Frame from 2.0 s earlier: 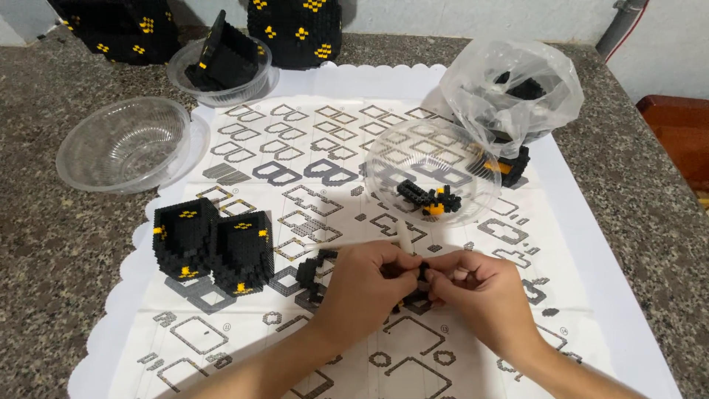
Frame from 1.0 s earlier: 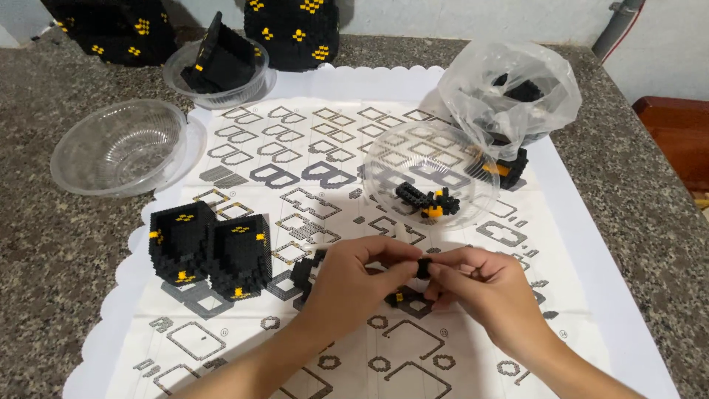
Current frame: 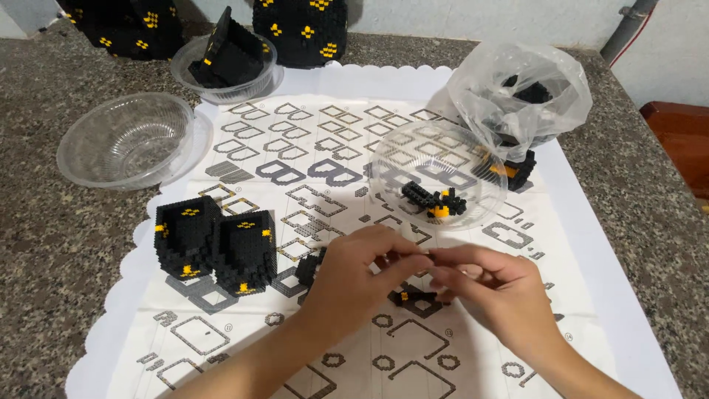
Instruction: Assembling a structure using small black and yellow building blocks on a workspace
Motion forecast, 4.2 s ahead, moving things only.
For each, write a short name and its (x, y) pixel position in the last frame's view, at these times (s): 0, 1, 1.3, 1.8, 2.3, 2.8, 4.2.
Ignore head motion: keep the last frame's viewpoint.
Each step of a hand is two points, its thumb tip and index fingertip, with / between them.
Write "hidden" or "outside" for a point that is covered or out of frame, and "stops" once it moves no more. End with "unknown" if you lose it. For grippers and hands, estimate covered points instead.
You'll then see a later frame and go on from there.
thin black and yellow block strip: (414, 296) (432, 277) (426, 271) (426, 272) (438, 272) (429, 293) (428, 296)
left hand: (428, 261)/(428, 260) (406, 281)/(409, 278) (416, 288)/(411, 287) (420, 291)/(409, 280) (441, 298)/(432, 281) (419, 275)/(433, 272) (421, 282)/(436, 279)
right hand: (441, 273)/(430, 258) (423, 291)/(422, 271) (427, 282)/(429, 264) (431, 284)/(432, 269) (439, 279)/(432, 265) (436, 301)/(432, 253) (445, 301)/(436, 291)

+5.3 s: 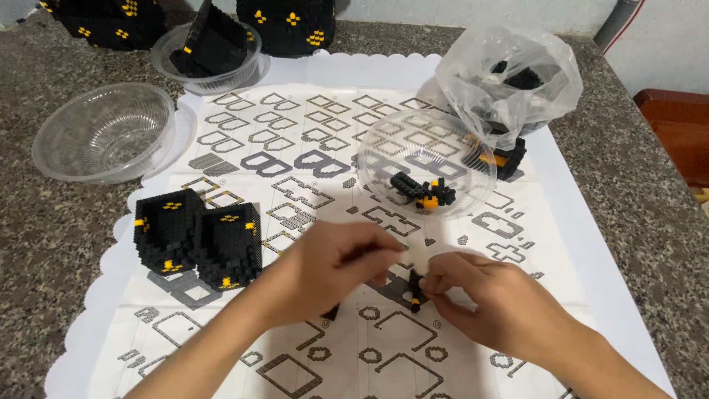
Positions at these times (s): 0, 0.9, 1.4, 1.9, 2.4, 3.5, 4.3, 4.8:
white plastic mini hammer: (408, 250) (410, 267) (403, 256) (392, 229) (389, 238) (398, 248) (421, 284) (415, 272)
thin black and yellow block strip: (415, 290) (417, 295) (414, 288) (410, 284) (416, 278) (430, 286) (427, 293) (427, 282)
left hand: (394, 258)/(401, 261) (407, 275)/(407, 277) (400, 267)/(403, 270) (386, 245)/(394, 224) (383, 246)/(389, 236) (396, 253)/(400, 245) (426, 310)/(407, 288) (432, 293)/(408, 283)
right hand: (437, 298)/(433, 289) (436, 300)/(432, 277) (438, 303)/(428, 281) (425, 289)/(419, 277) (416, 282)/(410, 261) (448, 273)/(435, 264) (450, 284)/(428, 278) (432, 290)/(408, 275)

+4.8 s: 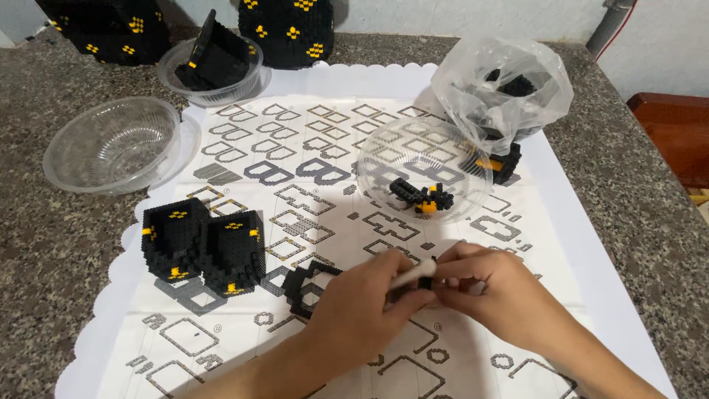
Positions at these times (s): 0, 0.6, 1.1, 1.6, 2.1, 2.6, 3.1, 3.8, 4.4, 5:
white plastic mini hammer: (413, 274) (410, 267) (414, 270) (417, 270) (416, 270) (414, 254) (417, 241) (416, 265) hidden hidden
left hand: (430, 294)/(407, 286) (415, 284)/(412, 266) (413, 282)/(420, 265) (415, 283)/(419, 269) (411, 283)/(419, 270) (409, 268)/(409, 247) (407, 260)/(413, 242) (412, 272)/(397, 289) (416, 289)/(424, 248) (409, 246)/(406, 227)
right hand: (431, 292)/(406, 278) (425, 297)/(409, 284) (429, 288)/(413, 291) (444, 286)/(429, 281) (434, 288)/(429, 300) (425, 293)/(423, 287) (426, 293)/(423, 285) (425, 294)/(423, 288) (431, 287)/(429, 282) (455, 251)/(455, 218)

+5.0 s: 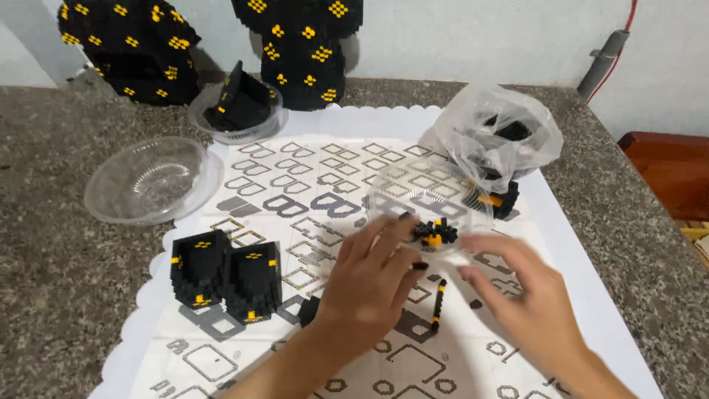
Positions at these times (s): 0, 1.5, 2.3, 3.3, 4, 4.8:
long black block stack: (410, 225) (443, 276) (466, 294) (455, 278) (451, 281) (447, 282)
left hand: (420, 271)/(418, 253) (440, 293)/(425, 272) (441, 308)/(448, 287) (430, 301)/(439, 291) (431, 305)/(437, 296) (432, 309)/(436, 303)
right hand: (463, 276)/(463, 244) (453, 282)/(442, 253) (480, 295)/(469, 262) (465, 276)/(448, 249) (458, 277)/(440, 251) (451, 283)/(434, 253)

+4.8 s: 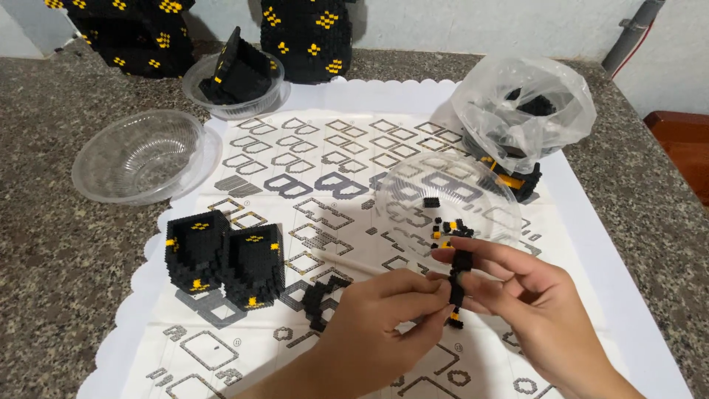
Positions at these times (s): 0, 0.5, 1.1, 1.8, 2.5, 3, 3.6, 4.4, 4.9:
right hand: (465, 279)/(445, 246) (455, 289)/(453, 237) stops

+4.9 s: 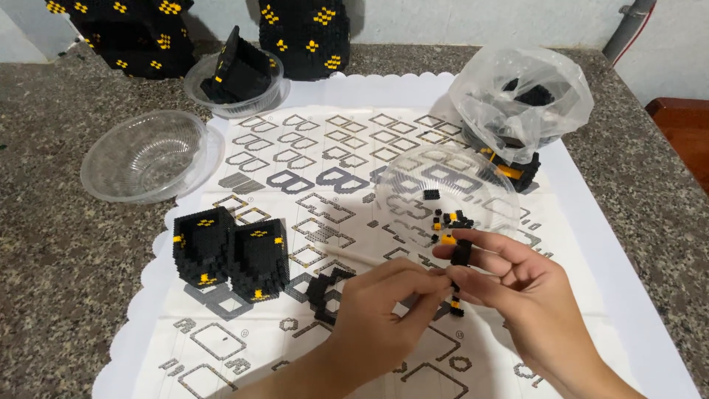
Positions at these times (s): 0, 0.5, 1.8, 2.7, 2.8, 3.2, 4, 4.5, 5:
long black block stack: (460, 260) (459, 262) (460, 261) (456, 279) (457, 281) (458, 285) (455, 275) (458, 283) (459, 288)
left hand: (443, 286)/(445, 291) (440, 294)/(442, 296) (448, 289)/(450, 272) (448, 297)/(461, 275) (451, 301)/(461, 279) (459, 313)/(456, 269) (456, 293)/(439, 261) (472, 327)/(455, 256) (473, 329)/(460, 259)
right hand: (457, 277)/(449, 236) (455, 279)/(454, 238) (464, 279)/(449, 228) (472, 309)/(459, 235) (472, 311)/(458, 236) (485, 303)/(453, 242) (485, 280)/(445, 269) (486, 270)/(474, 304) (485, 283)/(442, 270)

